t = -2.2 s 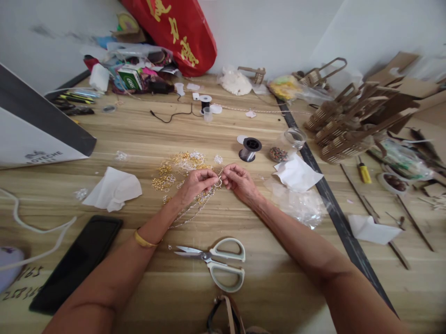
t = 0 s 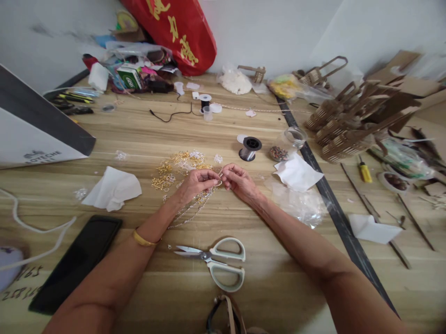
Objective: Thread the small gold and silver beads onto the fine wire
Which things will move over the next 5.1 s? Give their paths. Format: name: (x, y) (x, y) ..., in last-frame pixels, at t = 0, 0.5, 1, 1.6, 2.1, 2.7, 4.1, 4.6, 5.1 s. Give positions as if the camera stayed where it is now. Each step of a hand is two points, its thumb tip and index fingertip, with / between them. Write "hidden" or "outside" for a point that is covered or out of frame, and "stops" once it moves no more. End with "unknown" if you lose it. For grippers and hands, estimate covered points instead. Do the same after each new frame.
right hand: (225, 172)/(225, 173) (225, 172)/(225, 173) (224, 172)/(224, 174) (224, 173)/(223, 174) (224, 171)/(225, 173) (224, 171)/(225, 173) (227, 170)/(226, 172) (230, 166)/(229, 168) (220, 179)/(213, 176)

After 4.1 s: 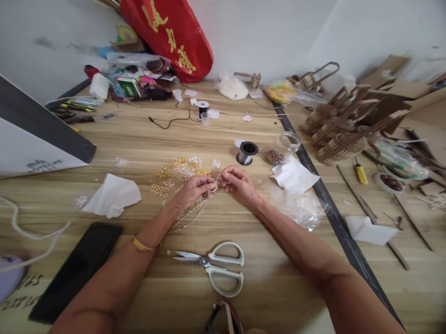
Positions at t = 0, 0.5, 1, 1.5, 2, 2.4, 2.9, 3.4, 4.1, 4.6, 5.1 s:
right hand: (224, 175)/(223, 177) (226, 171)/(226, 173) (217, 184)/(211, 181) (217, 183)/(217, 185) (218, 182)/(218, 181) (214, 189)/(216, 185) (216, 185)/(217, 183) (218, 183)/(218, 182) (219, 181)/(220, 180) (217, 183)/(218, 180) (216, 185)/(217, 181)

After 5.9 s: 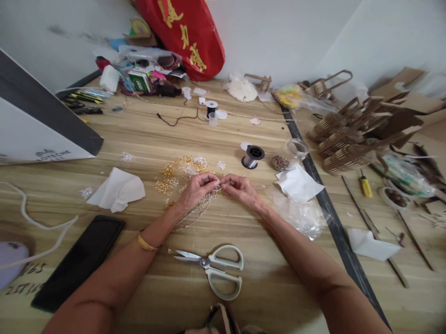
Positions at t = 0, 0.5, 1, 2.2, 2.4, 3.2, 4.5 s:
right hand: (221, 186)/(220, 187) (221, 189)/(221, 189) (224, 185)/(224, 186) (225, 185)/(227, 187) (225, 184)/(227, 186) (227, 183)/(228, 185) (234, 171)/(225, 178)

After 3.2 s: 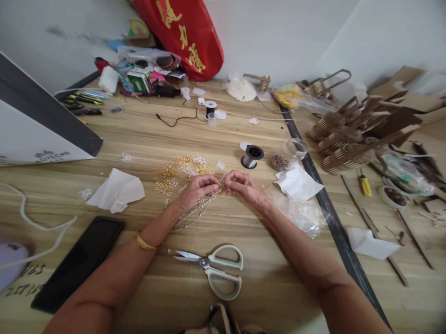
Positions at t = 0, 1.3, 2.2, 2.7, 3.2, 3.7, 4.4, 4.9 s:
beaded wire strand: (204, 202) (205, 203) (195, 212) (195, 213) (206, 195) (208, 194) (219, 186) (210, 199)
left hand: (220, 188)/(220, 187) (216, 181)/(215, 182) (208, 175)/(207, 178) (210, 177)/(209, 180) (218, 186)/(219, 186) (221, 188)/(222, 189) (223, 190)/(226, 181) (224, 190)/(227, 189)
right hand: (226, 183)/(227, 185) (233, 171)/(224, 178) (241, 172)/(239, 173) (235, 175)/(231, 170) (223, 181)/(218, 178) (224, 181)/(224, 185) (230, 173)/(229, 181) (232, 172)/(231, 178)

